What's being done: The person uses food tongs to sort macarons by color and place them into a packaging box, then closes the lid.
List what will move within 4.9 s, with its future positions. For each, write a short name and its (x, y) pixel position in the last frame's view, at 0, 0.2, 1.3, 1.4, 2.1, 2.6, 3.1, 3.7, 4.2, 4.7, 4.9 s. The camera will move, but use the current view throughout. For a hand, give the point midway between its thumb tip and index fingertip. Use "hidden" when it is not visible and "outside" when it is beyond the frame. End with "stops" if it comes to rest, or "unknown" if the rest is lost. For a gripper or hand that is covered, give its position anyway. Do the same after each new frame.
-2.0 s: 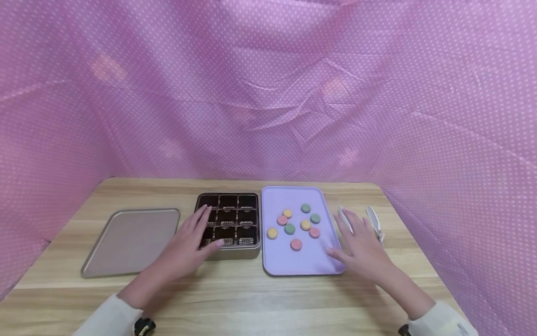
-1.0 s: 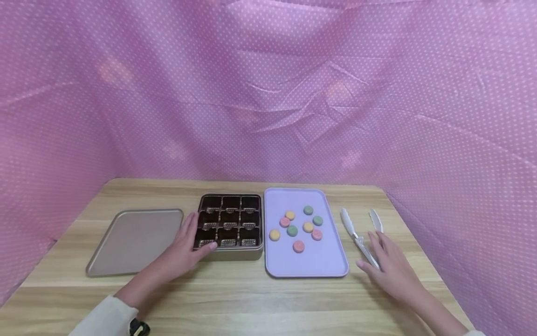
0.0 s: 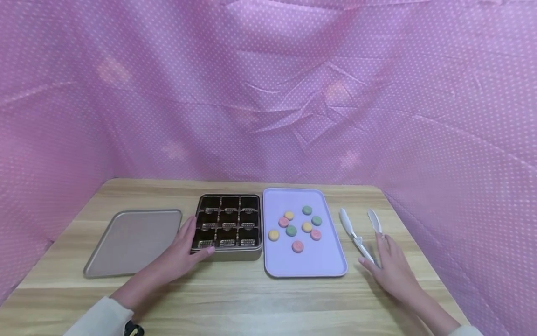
white food tongs: (366, 237) (366, 238) (368, 238) (368, 238) (371, 238) (370, 238) (371, 239) (357, 241) (347, 249) (343, 250) (342, 250)
right hand: (364, 243) (364, 242) (372, 250) (372, 251) (375, 252) (371, 251) (374, 250) (362, 249) (352, 256) stops

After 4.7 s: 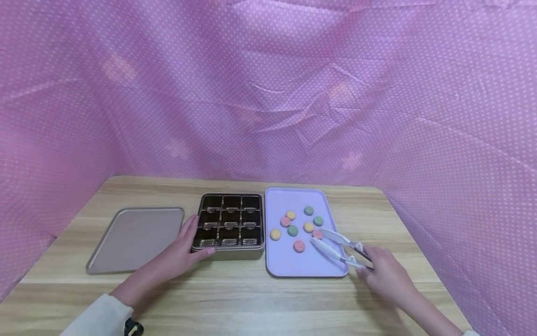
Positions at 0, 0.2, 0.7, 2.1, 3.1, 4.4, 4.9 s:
white food tongs: (350, 252) (350, 252) (349, 251) (292, 237) (249, 239) (258, 237) (277, 237)
pink macaron: (317, 234) (317, 234) (316, 233) (259, 222) (212, 235) (209, 246) (209, 246)
right hand: (355, 259) (354, 258) (353, 257) (302, 242) (256, 243) (264, 243) (285, 243)

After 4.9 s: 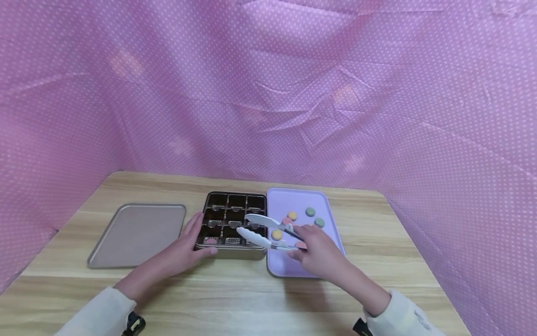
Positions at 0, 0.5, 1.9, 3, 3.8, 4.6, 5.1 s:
white food tongs: (278, 235) (303, 243) (337, 261) (335, 264) (334, 261) (330, 246) (305, 234)
pink macaron: (300, 245) (300, 245) (300, 245) (299, 247) (299, 241) (295, 224) (270, 217)
right hand: (286, 241) (313, 247) (345, 267) (341, 269) (341, 264) (338, 250) (313, 237)

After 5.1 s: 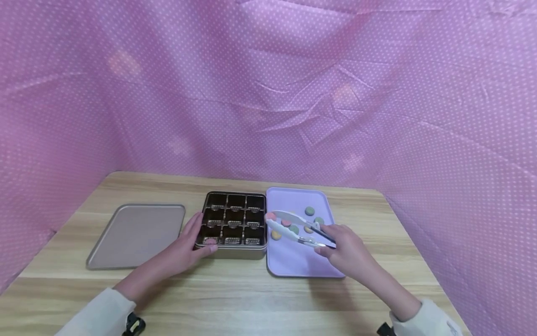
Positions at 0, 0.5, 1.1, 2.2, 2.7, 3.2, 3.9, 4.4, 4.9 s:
white food tongs: (305, 233) (279, 228) (258, 224) (247, 219) (261, 215) (281, 215) (303, 221) (311, 230) (312, 230)
pink macaron: (270, 217) (245, 216) (224, 216) (213, 222) stops
right hand: (313, 237) (285, 232) (264, 227) (254, 222) (266, 225) (286, 226) (310, 227) (315, 237) (318, 236)

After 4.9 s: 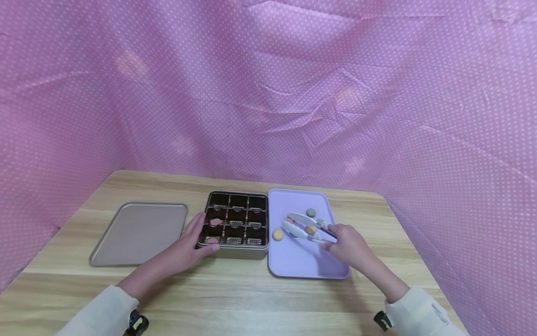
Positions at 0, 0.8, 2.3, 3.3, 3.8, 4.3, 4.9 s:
white food tongs: (314, 231) (314, 232) (304, 215) (261, 208) (250, 207) (249, 206) (259, 205)
pink macaron: (289, 220) (286, 223) (274, 200) (232, 199) (222, 199) (218, 207) (218, 207)
right hand: (320, 237) (320, 242) (307, 224) (266, 215) (255, 212) (254, 211) (263, 214)

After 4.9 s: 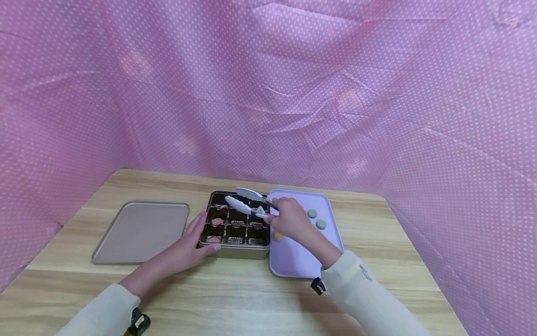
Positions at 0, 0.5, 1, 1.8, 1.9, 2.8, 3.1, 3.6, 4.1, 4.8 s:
white food tongs: (261, 205) (272, 207) (261, 197) (257, 186) (257, 186) (245, 183) (243, 183) (244, 183) (241, 182) (247, 183)
right hand: (264, 215) (276, 218) (266, 201) (261, 182) (261, 182) (248, 179) (247, 180) (248, 179) (243, 178) (249, 180)

